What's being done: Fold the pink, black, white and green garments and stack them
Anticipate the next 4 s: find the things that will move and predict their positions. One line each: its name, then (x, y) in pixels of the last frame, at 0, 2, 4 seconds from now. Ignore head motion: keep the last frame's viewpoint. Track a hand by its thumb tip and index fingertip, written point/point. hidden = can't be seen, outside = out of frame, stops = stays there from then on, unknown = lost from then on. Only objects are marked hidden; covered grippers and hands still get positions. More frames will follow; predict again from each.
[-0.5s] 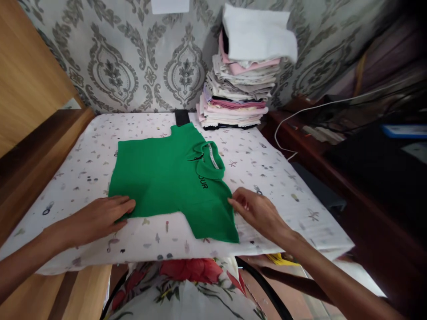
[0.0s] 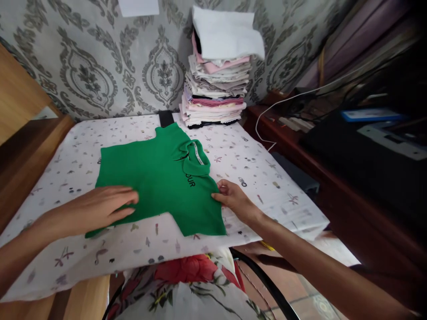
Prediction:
green polo shirt: (160, 178) (163, 179) (159, 168)

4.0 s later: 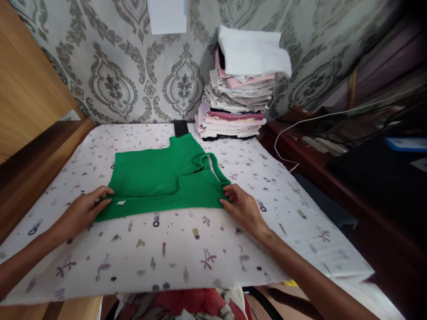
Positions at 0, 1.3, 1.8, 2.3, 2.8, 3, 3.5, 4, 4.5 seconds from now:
left hand: (113, 199)/(114, 196) (154, 159)/(154, 159) (128, 157)/(127, 155) (116, 159)/(121, 158) (115, 160)/(121, 160) (117, 165)/(123, 167) (127, 156)/(131, 151) (138, 172)/(143, 174) (181, 181)/(178, 181)
right hand: (222, 199)/(223, 192) (208, 155)/(206, 155) (185, 132)/(188, 134) (206, 165)/(198, 165) (209, 165)/(202, 165) (209, 168)/(202, 169) (184, 167)/(181, 159) (203, 167)/(202, 168) (218, 185)/(215, 184)

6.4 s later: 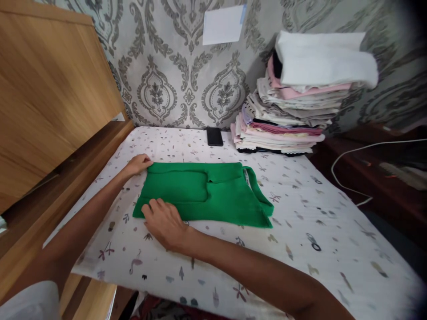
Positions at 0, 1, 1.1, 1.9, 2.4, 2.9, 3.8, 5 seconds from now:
green polo shirt: (204, 192) (220, 192) (220, 191) (219, 191) (220, 193) (220, 194) (238, 190) (241, 191)
left hand: (152, 162)/(149, 163) (198, 163)/(199, 159) (202, 164)/(200, 163) (197, 156)/(193, 161) (200, 167)/(200, 162) (196, 177)/(199, 169) (212, 146)/(212, 144) (231, 167)/(232, 159)
right hand: (151, 215)/(147, 214) (200, 211)/(199, 202) (202, 211)/(203, 202) (202, 208)/(203, 202) (205, 207)/(203, 202) (191, 219)/(192, 211) (223, 215)/(222, 212) (222, 226)/(223, 200)

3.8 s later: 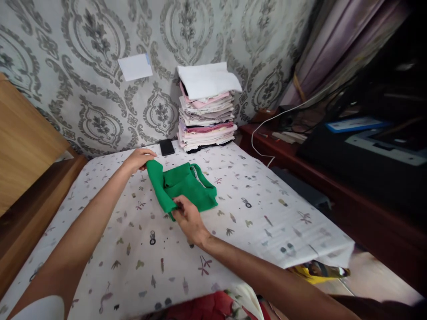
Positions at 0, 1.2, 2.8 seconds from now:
green polo shirt: (181, 186) (191, 185) (209, 57)
left hand: (156, 158)/(156, 156) (181, 169)/(183, 162) (185, 49)/(183, 49)
right hand: (173, 210)/(172, 208) (181, 220)/(177, 199) unknown

